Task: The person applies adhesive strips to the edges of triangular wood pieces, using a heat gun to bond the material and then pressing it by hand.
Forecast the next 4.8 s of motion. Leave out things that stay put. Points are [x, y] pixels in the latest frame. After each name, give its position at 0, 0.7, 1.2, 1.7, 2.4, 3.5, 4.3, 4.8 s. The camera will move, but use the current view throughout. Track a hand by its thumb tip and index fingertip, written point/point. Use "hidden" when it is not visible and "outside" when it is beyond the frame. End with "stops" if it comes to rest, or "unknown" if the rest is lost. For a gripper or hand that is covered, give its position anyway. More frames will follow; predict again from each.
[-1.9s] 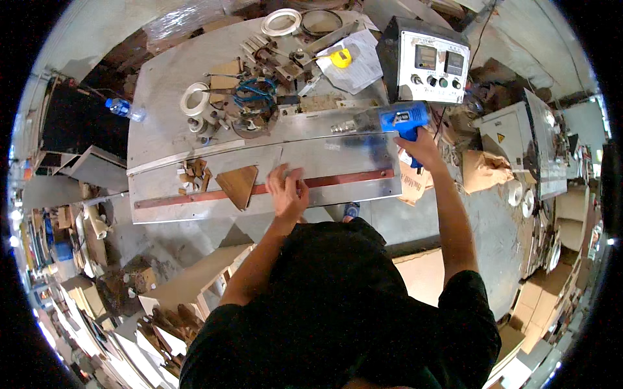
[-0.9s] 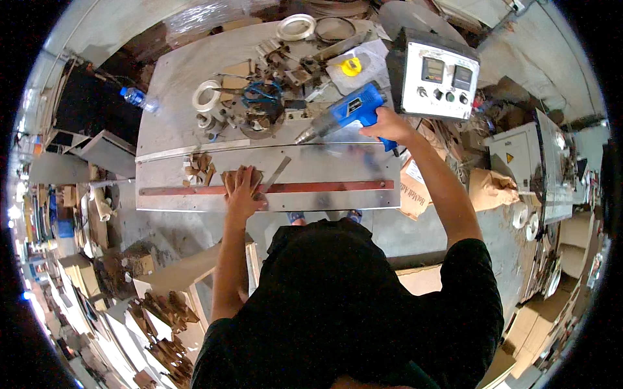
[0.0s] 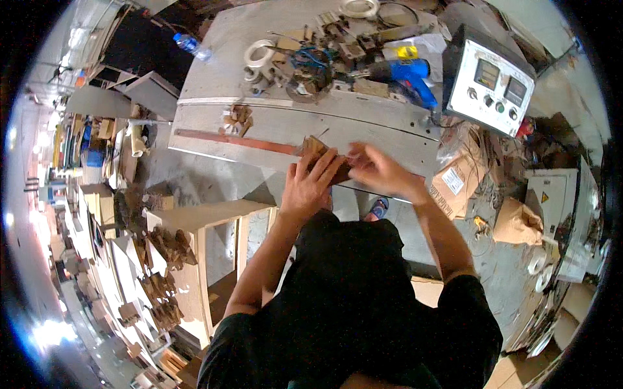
triangular wood piece: [321, 156] [381, 119] [368, 123] [374, 123] [330, 173] [269, 141] stops
short wood-grain edge strip: hidden [392, 137] [379, 136] stops
left hand: [326, 185]/[341, 157] [357, 120]/[356, 110] [343, 115]/[343, 107] [350, 118]/[349, 110] [318, 177]/[318, 168] [260, 152]/[259, 149] [263, 155]/[250, 149] [295, 159]/[287, 148]
right hand: [359, 168]/[356, 145] [400, 134]/[405, 121] [391, 136]/[396, 121] [397, 134]/[401, 119] [345, 177]/[346, 165] [346, 173]/[351, 151] [342, 176]/[341, 159] [341, 175]/[339, 160]

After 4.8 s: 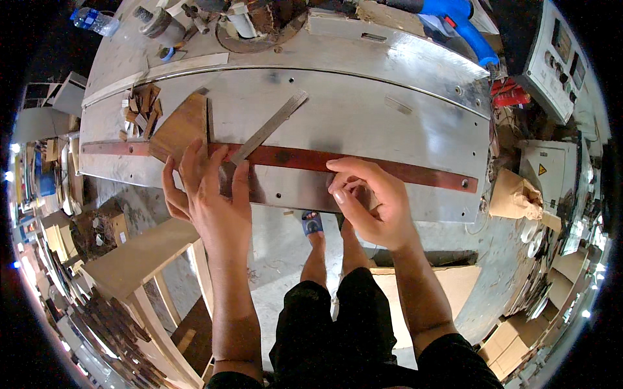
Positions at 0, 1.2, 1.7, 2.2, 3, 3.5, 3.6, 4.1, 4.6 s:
flat metal blade: [270, 127] [342, 125] [343, 126] [358, 133] [367, 147] [370, 136] [368, 141] [337, 146] [343, 120]
left hand: [243, 167]/[225, 149] [308, 147]/[303, 129] [307, 149]/[304, 131] [310, 154]/[307, 136] [323, 154]/[322, 136] [318, 160]/[314, 139] [318, 163]/[315, 140] [321, 164]/[316, 142] [325, 167]/[309, 144]
right hand: [338, 194]/[333, 164] [334, 199]/[327, 172] [333, 199]/[326, 172] [332, 192]/[323, 179] [412, 152]/[421, 130] [400, 149]/[410, 119] [395, 149]/[406, 119] [343, 117]/[350, 87] [296, 117]/[290, 88]

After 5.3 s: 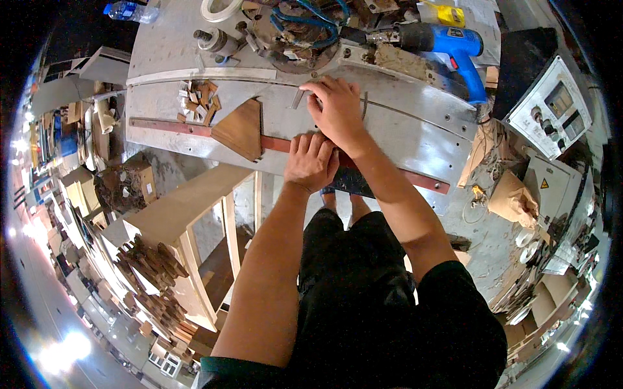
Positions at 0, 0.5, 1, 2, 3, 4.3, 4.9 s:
blue heat gun: [444, 40] [444, 40] [444, 40] [444, 40] [444, 40] [458, 43] [576, 208]
flat metal blade: [364, 109] [359, 103] [362, 100] [387, 116] [359, 124] [350, 137] [350, 137]
short wood-grain edge strip: [298, 98] [295, 100] [302, 97] [370, 128] stops
left hand: [337, 154]/[331, 138] [336, 155]/[330, 140] [333, 153]/[329, 141] [333, 150]/[331, 140] [329, 147]/[327, 127] [331, 149]/[322, 126] [350, 133]/[344, 121]
right hand: [313, 97]/[306, 88] [307, 95]/[310, 92] [314, 97]/[318, 91] [396, 148]/[394, 136] [363, 154]/[362, 139] [460, 72]/[483, 80] [555, 212]/[551, 216]

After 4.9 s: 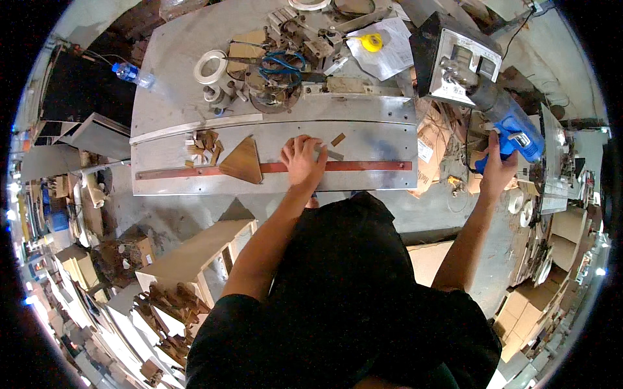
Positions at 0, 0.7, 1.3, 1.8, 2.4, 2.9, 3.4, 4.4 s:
blue heat gun: [506, 115] [522, 134] [512, 123] [507, 121] [510, 129] [511, 131] [512, 130] [471, 106]
short wood-grain edge strip: [338, 139] [338, 139] [338, 139] [337, 140] [336, 140] [337, 141] [331, 137] [265, 218]
left hand: [325, 151]/[318, 143] [327, 145]/[321, 142] [312, 154]/[308, 151] [322, 149]/[318, 146] [321, 149]/[317, 147] [326, 150]/[321, 147] [316, 148]/[312, 145] [267, 221]/[264, 214]
right hand: [495, 132]/[496, 138] [511, 146]/[510, 151] [504, 136]/[503, 139] [497, 133]/[499, 136] [498, 141]/[500, 143] [500, 143]/[501, 147] [503, 142]/[503, 145] [472, 128]/[480, 124]

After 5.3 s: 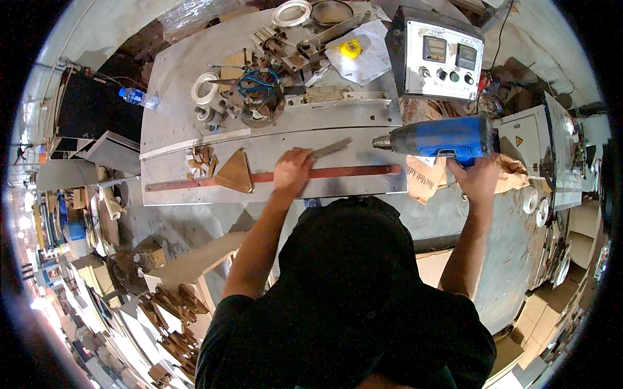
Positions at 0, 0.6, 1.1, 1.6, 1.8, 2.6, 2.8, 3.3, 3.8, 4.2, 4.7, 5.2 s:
blue heat gun: [438, 138] [411, 136] [407, 136] [397, 132] [395, 127] [389, 130] [391, 133] [391, 136] [391, 140] [391, 142] [389, 143] [376, 118]
flat metal blade: [329, 150] [355, 153] [350, 156] stops
left hand: [312, 160]/[310, 150] [335, 158]/[335, 148] [326, 149]/[325, 142] [294, 152]/[292, 150] [294, 152]/[293, 151] [296, 152]/[294, 151] [297, 152]/[294, 150] [297, 153]/[294, 149] [296, 154]/[283, 142] stops
right hand: [451, 159]/[465, 152] [428, 152]/[446, 147] [423, 153]/[436, 146] [414, 149]/[429, 140] [411, 143]/[426, 136] [406, 146]/[419, 139] [407, 151]/[420, 143] [409, 154]/[422, 147] [411, 156]/[423, 147] [413, 159]/[420, 145] [412, 158]/[421, 145] [395, 136]/[408, 125]

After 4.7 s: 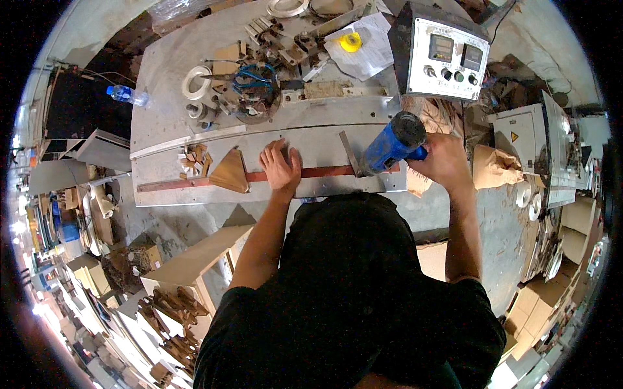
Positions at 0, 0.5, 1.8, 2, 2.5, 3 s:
blue heat gun: [392, 144] [379, 118] [363, 110] [366, 107] [351, 79] [365, 69]
triangular wood piece: [230, 172] [230, 172] [230, 172] [230, 168] [230, 163] [230, 159]
left hand: [293, 150]/[282, 139] [294, 150]/[283, 140] [268, 194]/[248, 191] [253, 176]/[230, 175] [254, 167]/[220, 153] [247, 168]/[229, 147]
right hand: [414, 158]/[423, 146] [398, 136]/[411, 125] [367, 130]/[371, 128] [368, 127]/[373, 125] [364, 93]/[375, 85] [376, 116]/[390, 93]

